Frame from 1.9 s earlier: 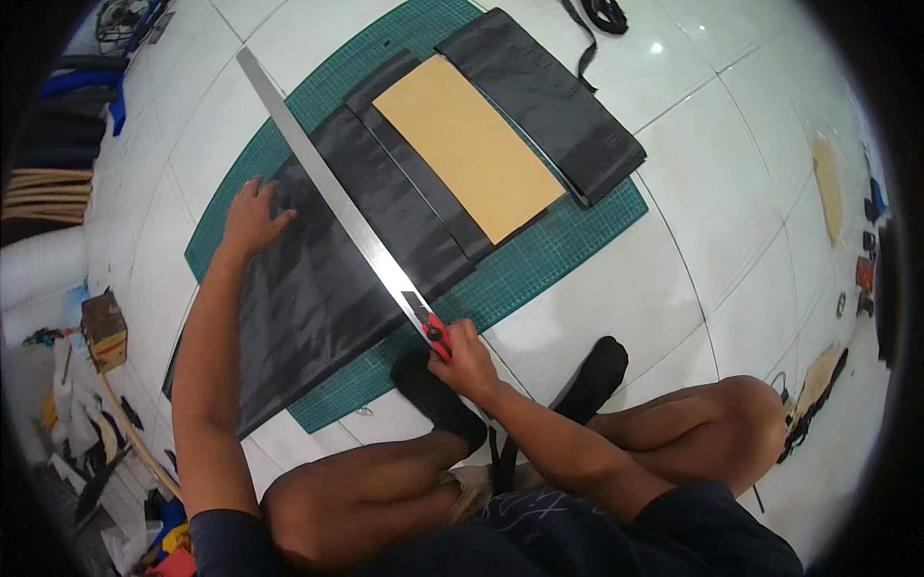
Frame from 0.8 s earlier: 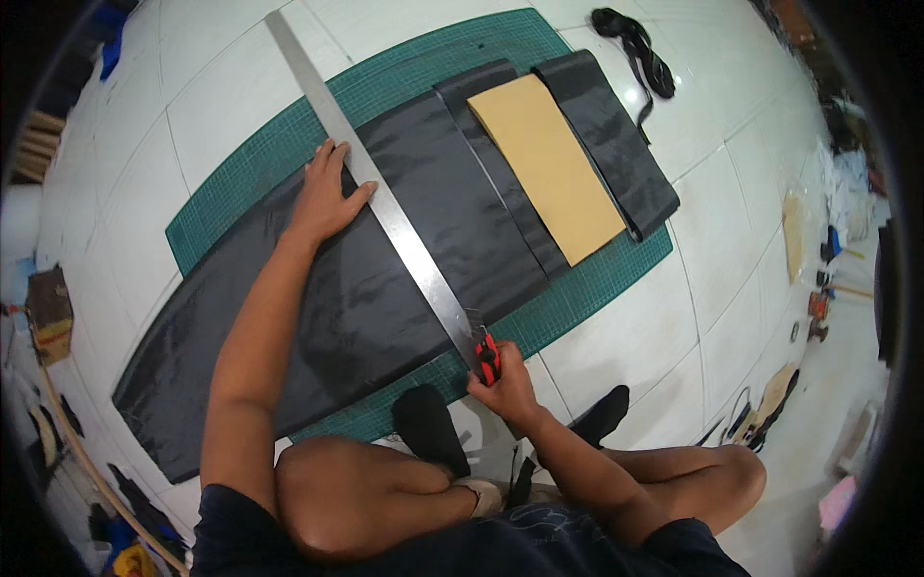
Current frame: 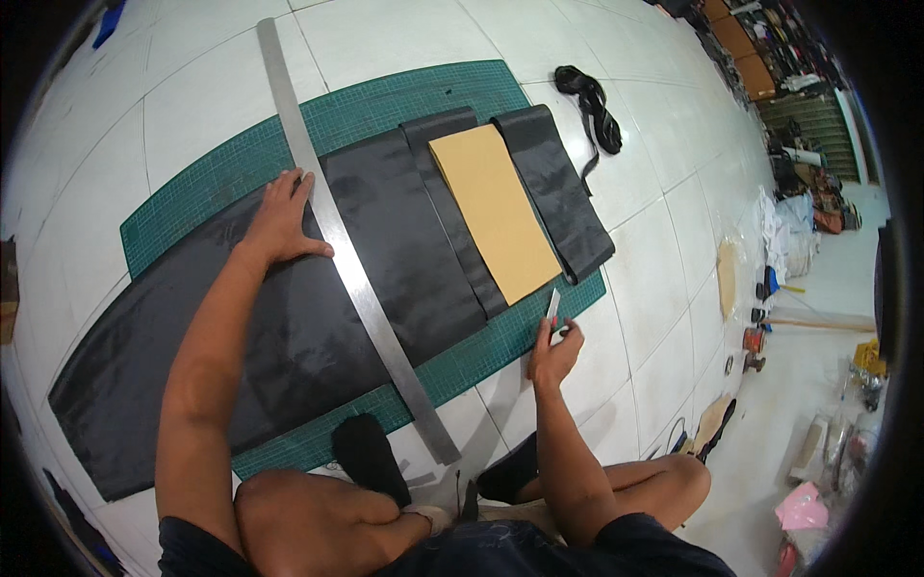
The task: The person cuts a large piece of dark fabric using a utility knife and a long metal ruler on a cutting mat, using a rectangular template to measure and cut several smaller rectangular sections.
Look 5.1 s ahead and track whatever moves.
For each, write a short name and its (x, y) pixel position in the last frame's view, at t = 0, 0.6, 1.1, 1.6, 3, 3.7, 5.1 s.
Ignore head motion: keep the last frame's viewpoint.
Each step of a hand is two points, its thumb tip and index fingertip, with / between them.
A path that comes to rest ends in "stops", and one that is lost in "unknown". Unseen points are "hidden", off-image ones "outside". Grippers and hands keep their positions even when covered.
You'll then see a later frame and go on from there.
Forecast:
tan rectangular template: (495, 211) (491, 213) (504, 214) (413, 244) (393, 245) (424, 267) (462, 388)
right hand: (544, 318)/(563, 323) (471, 164)/(518, 161) (517, 151)/(533, 153) (405, 159)/(420, 142) (392, 180)/(409, 160) (444, 219)/(452, 200) (473, 345)/(486, 325)

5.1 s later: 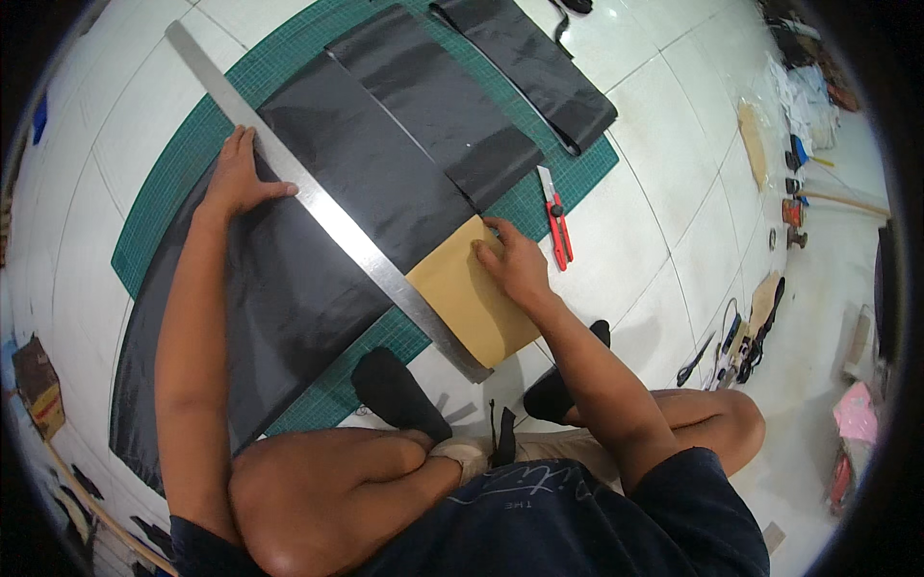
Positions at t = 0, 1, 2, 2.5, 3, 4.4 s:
red utility knife: (556, 221) (556, 221) (556, 221) (561, 216) (352, 132) (438, 302)
tan rectangular template: (471, 296) hidden (642, 251) (626, 229) stops
left hand: (288, 192)/(247, 127) (285, 191)/(242, 130) (301, 189)/(259, 123) (310, 204)/(259, 137) (317, 211)/(260, 137) (309, 213)/(256, 136)

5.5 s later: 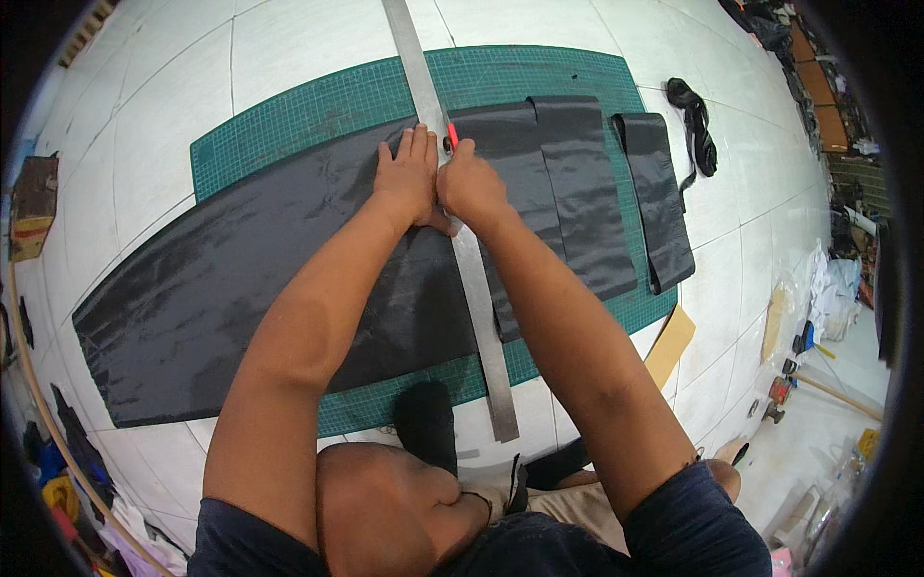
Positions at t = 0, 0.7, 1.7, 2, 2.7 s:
long metal ruler: (461, 231) (461, 231) (461, 231) (461, 231) (456, 211)
red utility knife: (452, 137) (492, 318) (571, 349) (561, 316) (456, 319)
dark rectangular fabric section: (513, 180) (513, 180) (491, 231) (484, 214) (505, 217)
left hand: (444, 233)/(429, 134) (435, 229)/(421, 129) (470, 105)/(457, 94) (461, 86)/(447, 69) (337, 208)/(321, 161)
right hand: (449, 164)/(463, 158) (503, 355)/(514, 344) (576, 357)/(581, 353) (569, 335)/(575, 326) (464, 375)/(493, 355)

